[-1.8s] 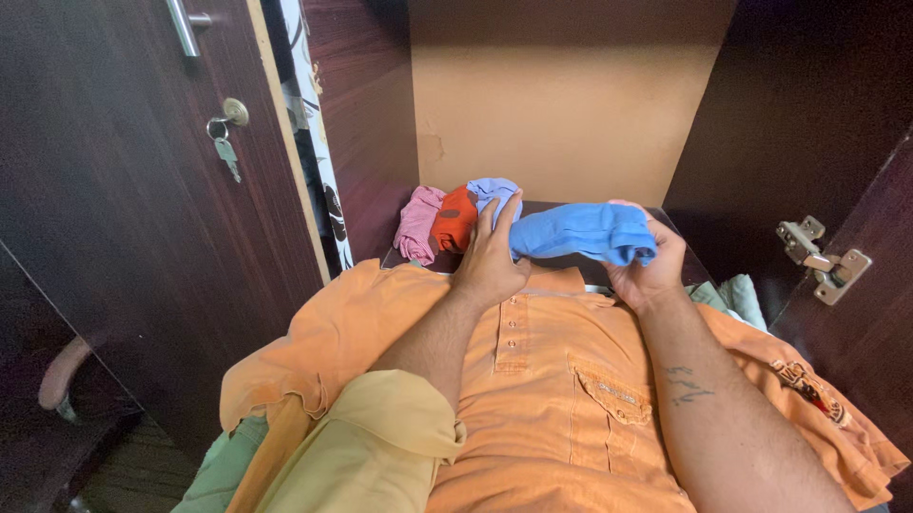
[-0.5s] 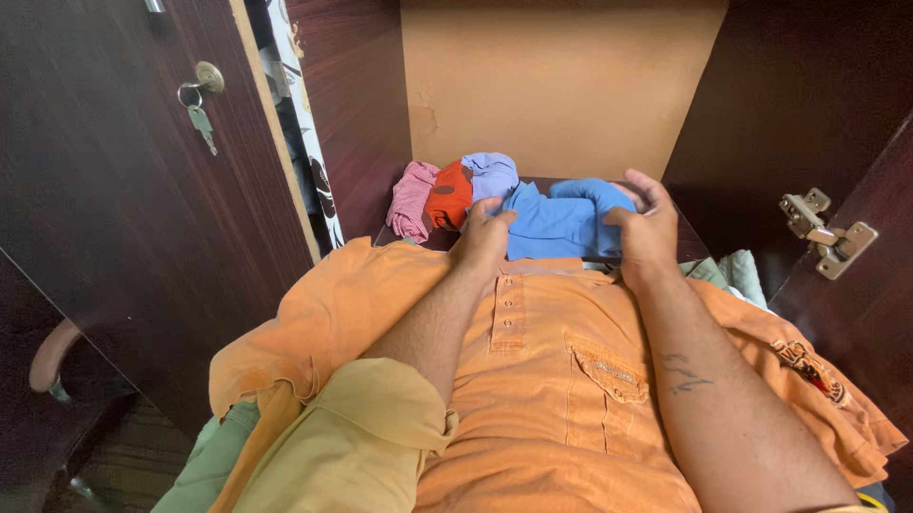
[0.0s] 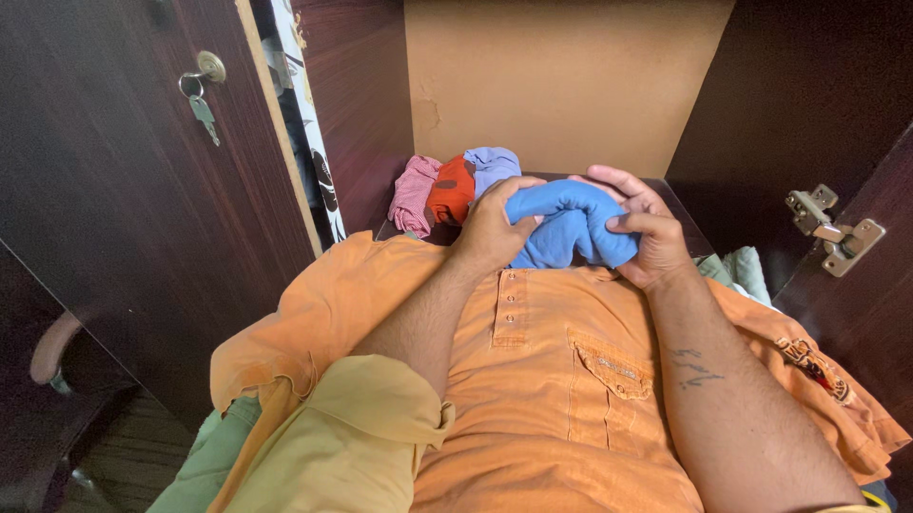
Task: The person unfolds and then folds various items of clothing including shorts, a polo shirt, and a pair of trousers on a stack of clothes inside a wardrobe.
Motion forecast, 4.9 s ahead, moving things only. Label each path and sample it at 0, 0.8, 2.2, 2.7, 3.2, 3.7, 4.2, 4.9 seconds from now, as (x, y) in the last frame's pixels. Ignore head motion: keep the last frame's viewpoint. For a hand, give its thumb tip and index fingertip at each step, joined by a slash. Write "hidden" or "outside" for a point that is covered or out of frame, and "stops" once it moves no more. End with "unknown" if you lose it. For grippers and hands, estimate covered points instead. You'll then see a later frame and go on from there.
blue shorts: (568, 225) (549, 223) (560, 225) (556, 227) (553, 233) (556, 236) (554, 229) (560, 230)
left hand: (536, 215)/(535, 173) (485, 177)/(491, 173) (512, 180)/(514, 199) (491, 176)/(502, 197) (482, 180)/(491, 182) (509, 212)/(510, 183) (500, 186)/(506, 194) (500, 190)/(496, 191)
right hand: (616, 228)/(590, 169) (584, 218)/(599, 172) (614, 204)/(612, 177) (598, 198)/(593, 189) (602, 200)/(599, 180) (603, 213)/(594, 180) (602, 188)/(600, 203) (620, 189)/(609, 191)

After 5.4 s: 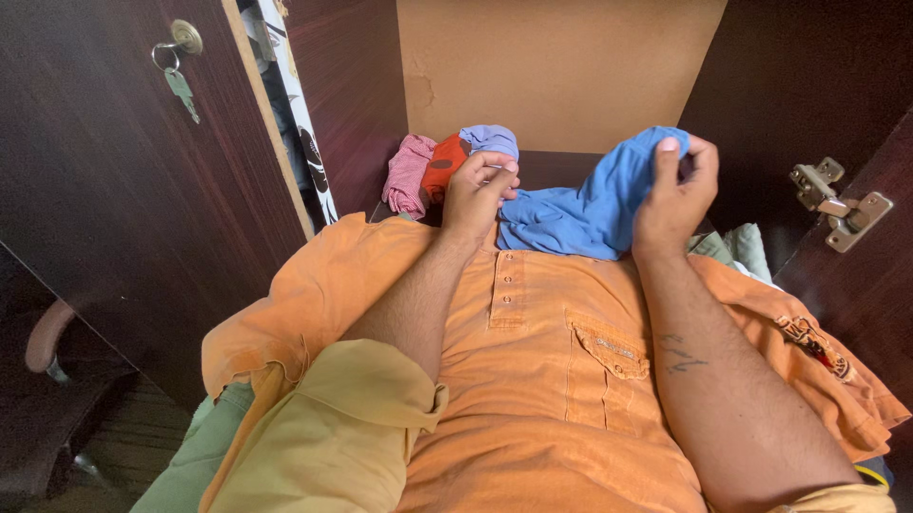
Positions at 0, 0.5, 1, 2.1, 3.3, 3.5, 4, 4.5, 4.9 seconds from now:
blue shorts: (592, 211) (543, 229) (547, 230) (555, 199) (559, 162) (596, 106) hidden (631, 270) (551, 333)
left hand: (512, 167)/(510, 168) (544, 191)/(535, 188) (545, 204)/(538, 187) (441, 147)/(437, 130) (480, 141)/(437, 88) (472, 81)/(422, 2) unknown
right hand: (674, 142)/(669, 147) (552, 186)/(547, 177) (545, 199)/(547, 189) (679, 153)/(685, 144) (642, 154)/(719, 89) (729, 82)/outside unknown

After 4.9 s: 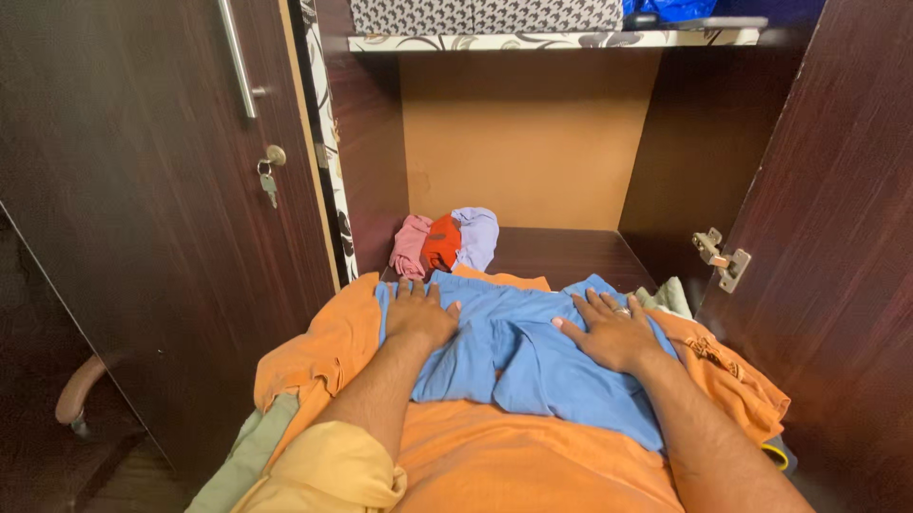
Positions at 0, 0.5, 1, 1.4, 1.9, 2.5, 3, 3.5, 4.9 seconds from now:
lavender T-shirt: (475, 237) (475, 237) (475, 237) (475, 237) (475, 237) (475, 237) (475, 237) (475, 237) (467, 203)
left hand: (458, 302)/(432, 279) (462, 289)/(435, 269) (499, 301)/(484, 280) (500, 297)/(484, 277) (501, 297)/(484, 276) (502, 298)/(485, 278) (502, 298)/(485, 278) (502, 298)/(485, 279) (482, 228)/(476, 220)
right hand: (559, 324)/(579, 292) (553, 319)/(575, 293) (509, 313)/(509, 292) (509, 311)/(509, 289) (511, 307)/(519, 286) (511, 308)/(521, 287) (511, 308)/(521, 288) (511, 309)/(520, 289) (496, 235)/(503, 235)

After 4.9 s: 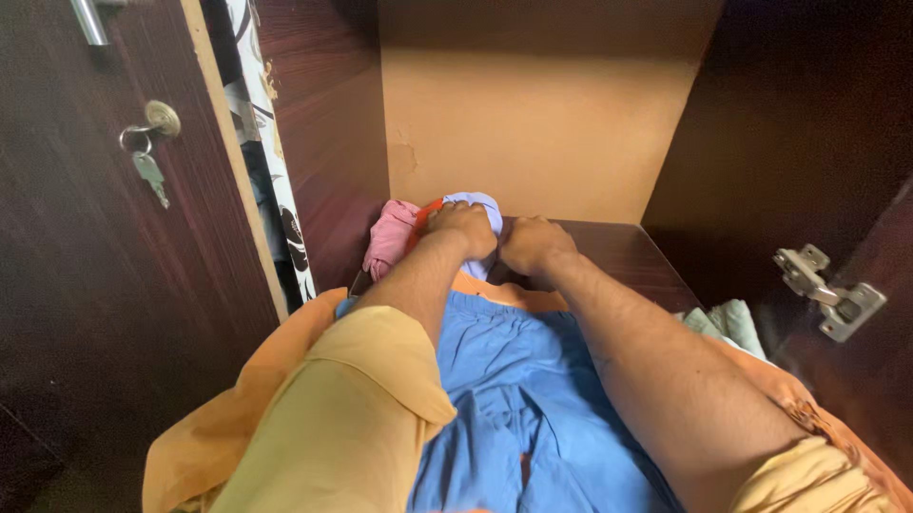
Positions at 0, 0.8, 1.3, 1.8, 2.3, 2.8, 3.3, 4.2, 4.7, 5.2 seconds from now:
lavender T-shirt: (478, 214) (614, 212) (559, 262) (514, 269) (522, 270) (527, 274) (562, 267) (551, 279) (516, 282) (539, 275)
left hand: (489, 235)/(480, 222) (543, 214)/(537, 201) (505, 252)/(511, 227) (463, 237)/(464, 229) (475, 241)/(480, 235) (475, 239)/(490, 237) (488, 241)/(495, 224) (520, 247)/(508, 236) (470, 234)/(471, 224) (465, 225)/(472, 222)
right hand: (509, 245)/(516, 242) (554, 242)/(554, 222) (559, 264)/(553, 249) (623, 248)/(625, 229) (551, 288)/(576, 214) (553, 299)/(560, 241) (629, 239)/(601, 224) (617, 235)/(567, 241) (546, 285)/(564, 228) (581, 257)/(566, 240)

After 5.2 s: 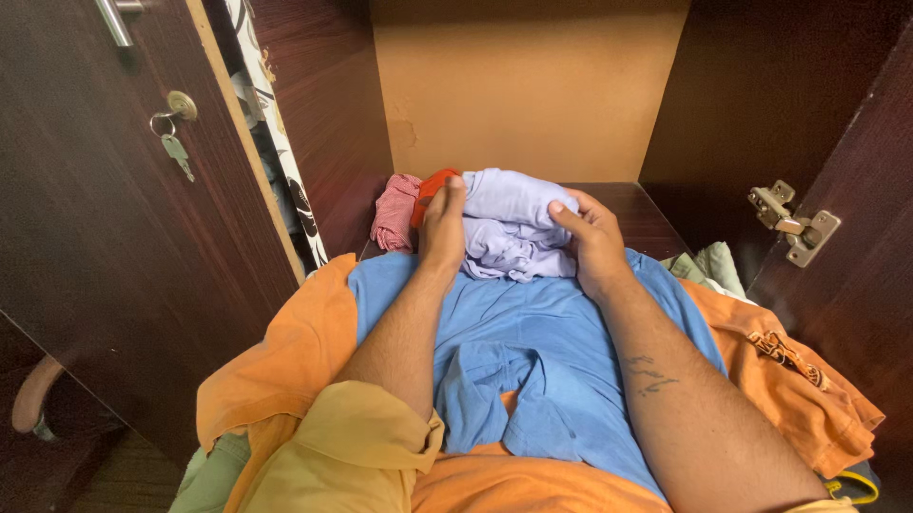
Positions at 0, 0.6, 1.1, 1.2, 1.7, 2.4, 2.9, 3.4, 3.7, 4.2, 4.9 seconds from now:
lavender T-shirt: (516, 225) (531, 237) (502, 233) (500, 236) (514, 239) (538, 250) (515, 244) (525, 246) (526, 258) (521, 262) (546, 222)
left hand: (452, 187)/(461, 185) (502, 223)/(511, 190) (478, 198)/(488, 200) (478, 199)/(489, 202) (470, 183)/(500, 189) (513, 215)/(514, 213) (452, 192)/(461, 199) (491, 192)/(500, 200) (517, 210)/(521, 225) (522, 215)/(513, 232) (428, 185)/(423, 196)
right hand: (555, 207)/(544, 194) (580, 191)/(547, 198) (537, 237)/(540, 187) (535, 247)/(530, 189) (541, 221)/(535, 211) (577, 193)/(554, 206) (556, 215)/(538, 220) (569, 196)/(543, 204) (558, 201)/(539, 219) (534, 217)/(524, 212) (665, 170)/(649, 161)

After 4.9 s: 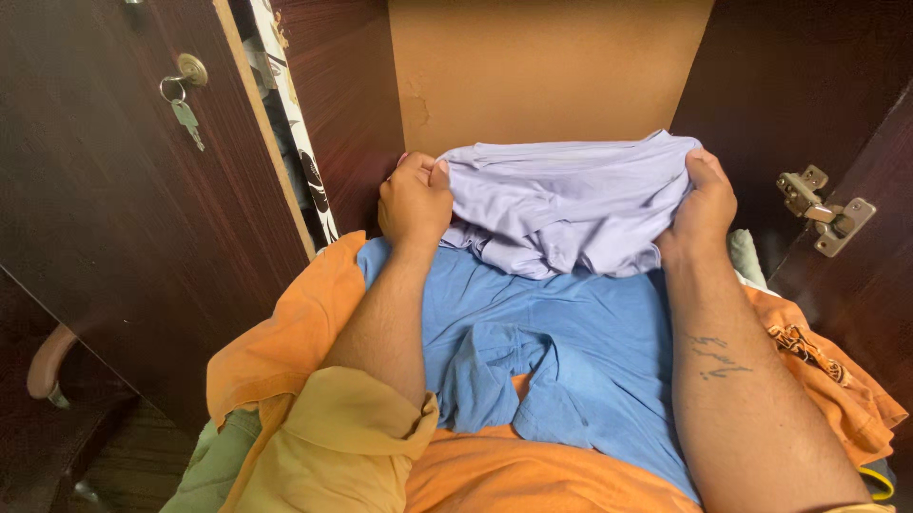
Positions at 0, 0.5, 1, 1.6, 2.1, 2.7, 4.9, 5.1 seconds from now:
lavender T-shirt: (564, 204) (533, 221) (525, 225) (544, 189) (547, 190) (544, 192) (607, 175) (600, 342)
left hand: (442, 162)/(436, 173) (409, 157)/(410, 154) (412, 161)/(407, 161) (449, 164)/(416, 108) (473, 186)/(427, 119) (477, 180)/(424, 123) unknown
right hand: (692, 152)/(675, 142) (627, 171)/(637, 157) (618, 199)/(625, 190) (689, 146)/(698, 130) (623, 180)/(691, 121) (608, 188)/(674, 131) outside (683, 220)/(687, 144)

